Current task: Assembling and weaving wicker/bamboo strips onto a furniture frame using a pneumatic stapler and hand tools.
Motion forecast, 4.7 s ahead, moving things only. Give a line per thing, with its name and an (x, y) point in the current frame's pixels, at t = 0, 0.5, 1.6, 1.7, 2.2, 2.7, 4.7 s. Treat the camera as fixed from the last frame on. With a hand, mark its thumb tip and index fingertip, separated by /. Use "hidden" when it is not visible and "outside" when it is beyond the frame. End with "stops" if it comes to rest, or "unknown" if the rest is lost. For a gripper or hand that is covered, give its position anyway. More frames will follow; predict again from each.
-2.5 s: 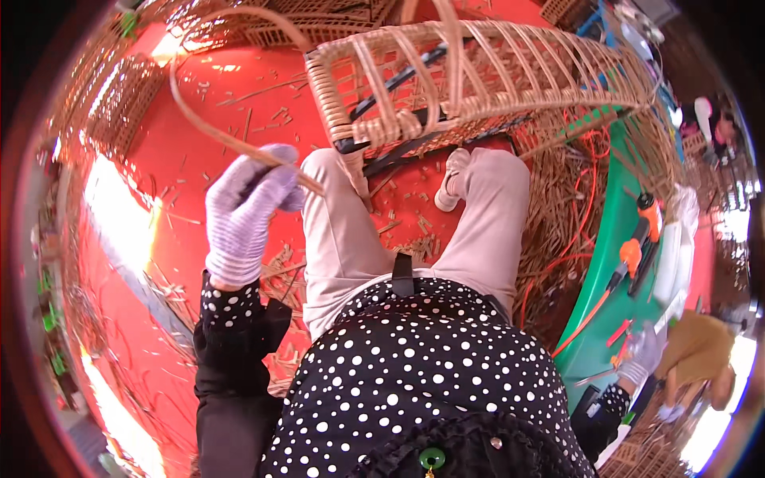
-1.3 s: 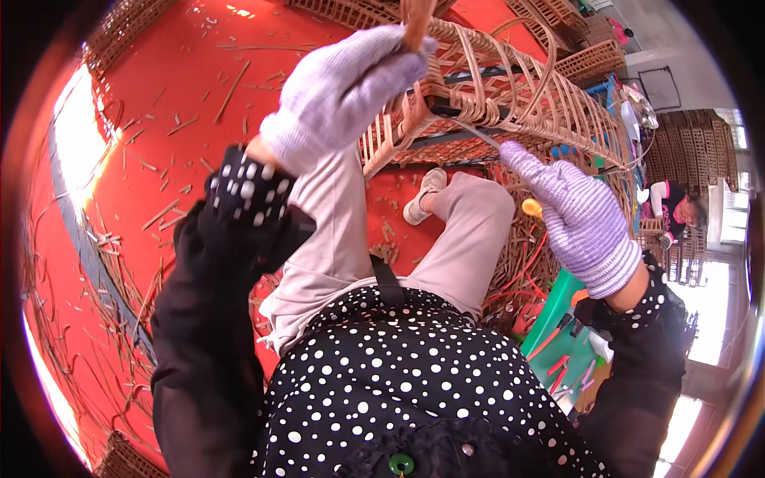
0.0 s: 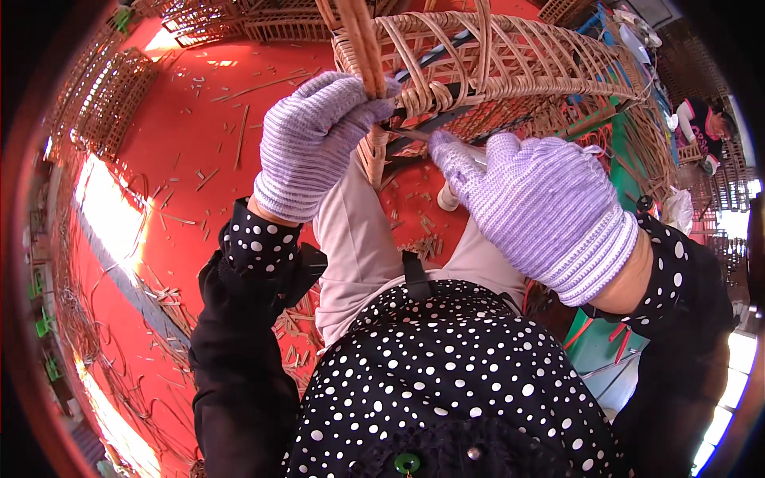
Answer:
woven wicker furniture frame: (478, 74) (400, 78) (433, 80) (447, 78) (488, 87) (484, 89) (490, 83)
looped wicker strip: (359, 36) (398, 36) (352, 21) (355, 32) outside outside outside
metal hand tool with yellow handle: (424, 137) hidden (432, 104) (451, 109) (424, 163) (400, 172) (410, 137)
left hand: (380, 110)/(387, 87) (395, 100)/(384, 89) (389, 112)/(397, 106) (365, 113)/(367, 105) (367, 104)/(376, 95) (364, 112)/(371, 102) (346, 107)/(367, 85)
right hand: (479, 190)/(447, 142) (499, 71)/(489, 62) (501, 84)/(493, 75) (509, 111)/(497, 94) (448, 179)/(452, 196) (428, 194)/(426, 206) (480, 169)/(438, 144)

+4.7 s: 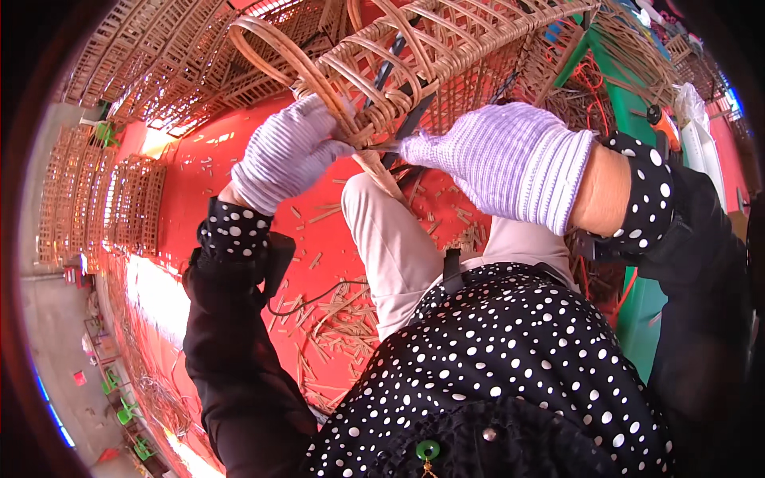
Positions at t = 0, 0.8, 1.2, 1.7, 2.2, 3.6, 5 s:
woven wicker furniture frame: (448, 66) (495, 65) (492, 61) (461, 63) (448, 57) (451, 52) (498, 50)
looped wicker strip: (263, 33) (228, 68) (267, 84) (260, 41) (253, 33) (258, 24) (322, 43)
orange pneumatic stapler: (663, 128) (663, 128) (668, 142) (688, 130) (477, 191) (443, 191) (667, 176)
left hand: (330, 146)/(337, 121) (343, 146)/(331, 113) (440, 175)/(411, 143) (346, 101)/(350, 92) (327, 89)/(345, 89) (307, 90)/(346, 96) (473, 170)/(446, 132)
right hand: (450, 155)/(409, 148) (687, 224)/(691, 209) (658, 146)/(675, 152) (682, 153)/(679, 137) (481, 200)/(456, 174) (464, 213)/(447, 179) (530, 151)/(526, 129)

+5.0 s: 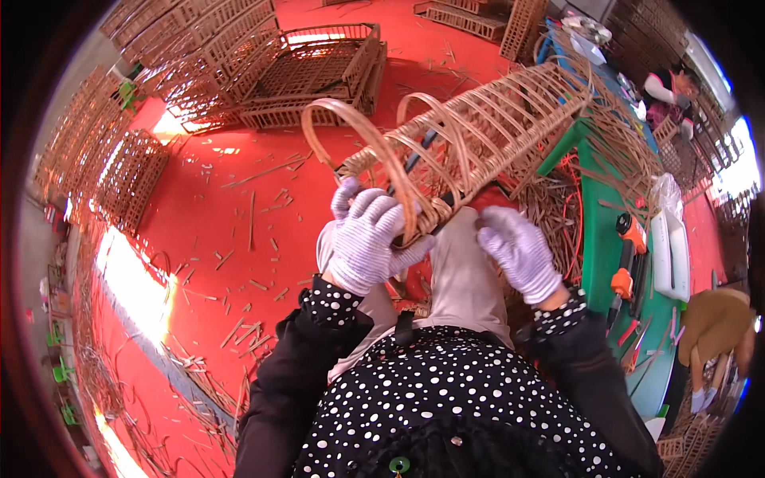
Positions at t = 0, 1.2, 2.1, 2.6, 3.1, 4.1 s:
woven wicker furniture frame: (472, 143) (441, 169) (430, 161) (440, 152) (423, 168) (441, 126)
looped wicker strip: (335, 108) (580, 174) hidden hidden hidden hidden
left hand: (429, 242)/(412, 207) (511, 270)/(520, 255) (366, 265)/(372, 266) (360, 250)/(366, 259) (321, 242)/(337, 246) (368, 260)/(379, 273)
right hand: (483, 233)/(484, 214) (481, 249)/(487, 213) (593, 55)/(596, 42) (616, 58)/(619, 44) (602, 36)/(609, 20) (559, 34)/(572, 5)

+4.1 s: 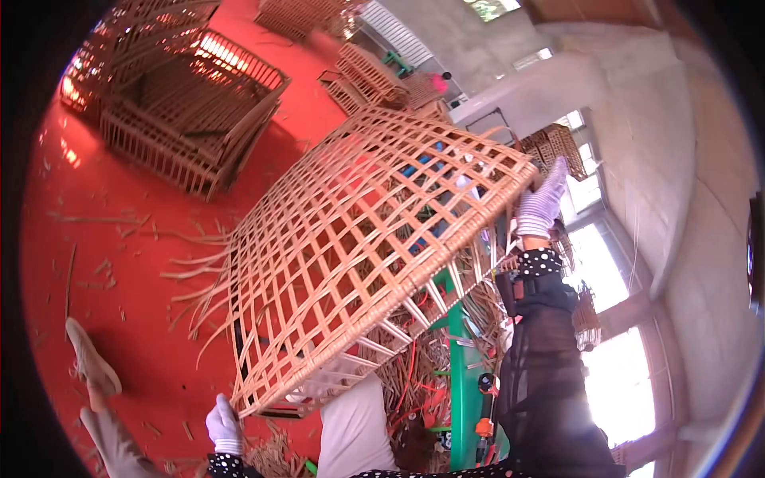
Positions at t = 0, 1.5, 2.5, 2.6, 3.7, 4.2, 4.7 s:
woven wicker furniture frame: (365, 251) (329, 260) (331, 249) (329, 252) (332, 260) stops
left hand: (221, 396)/(234, 411) (219, 379)/(209, 390) (235, 362)/(231, 356) (242, 363)/(239, 357) (252, 360)/(260, 365) (240, 334)/(243, 353) (214, 331)/(211, 340)
right hand: (526, 177)/(561, 158) (560, 144)/(557, 135) (561, 117)/(553, 107) (560, 118)/(553, 107) (568, 123)/(569, 111) (571, 121)/(570, 110) (576, 124)/(575, 113)

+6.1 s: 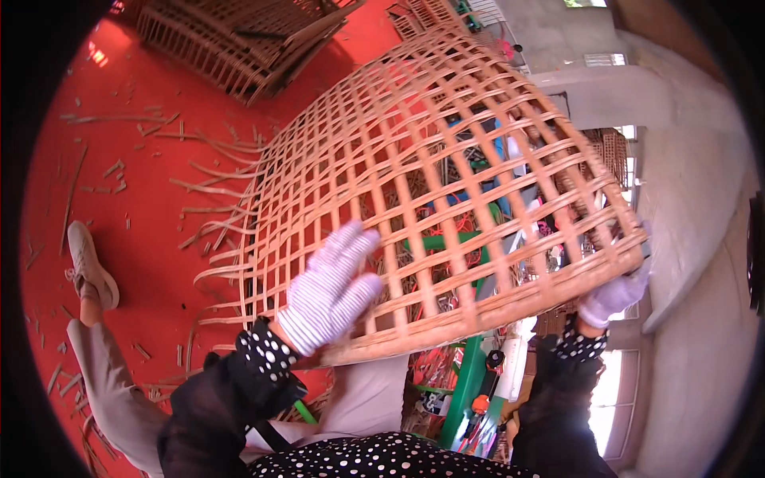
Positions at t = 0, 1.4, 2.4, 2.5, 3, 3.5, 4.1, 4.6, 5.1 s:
woven wicker furniture frame: (424, 197) (523, 289) (511, 314) (518, 315) (518, 337) (527, 330) (518, 323) stops
left hand: (368, 283)/(364, 240) (498, 378)/(520, 333) (499, 362)/(506, 336) (503, 376)/(515, 351) (467, 443)/(490, 423) (495, 418)/(497, 400) (491, 397)/(492, 380) (482, 384)/(480, 374) (489, 383)/(488, 367)
right hand: (644, 252)/(638, 222) (498, 354)/(482, 327) (496, 328)/(475, 332) (498, 328)/(475, 337) (503, 327)/(485, 335) (506, 350)/(482, 336) (478, 384)/(484, 352) (490, 390)/(493, 379) (484, 388)/(486, 376)

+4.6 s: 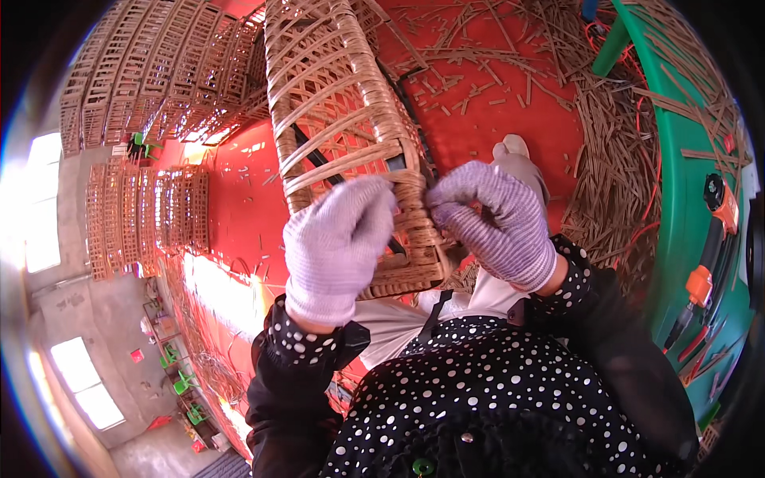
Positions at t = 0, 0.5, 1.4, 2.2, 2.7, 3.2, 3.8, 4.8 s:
woven wicker furniture frame: (344, 137) (338, 139) (337, 139) (344, 140) (354, 133) (368, 128) (377, 120) (376, 127)
left hand: (392, 204)/(386, 193) (379, 201)/(376, 184) (389, 203)/(402, 188) (399, 233)/(406, 213) (386, 226)/(390, 210) (387, 224)/(390, 212) (392, 238)/(387, 233) (397, 241)/(404, 225)
right hand: (438, 213)/(431, 198) (429, 211)/(419, 195) (448, 201)/(437, 183) (439, 205)/(439, 178) (427, 215)/(428, 186) (429, 211)/(428, 189) (432, 233)/(439, 206) (436, 200)/(432, 181)

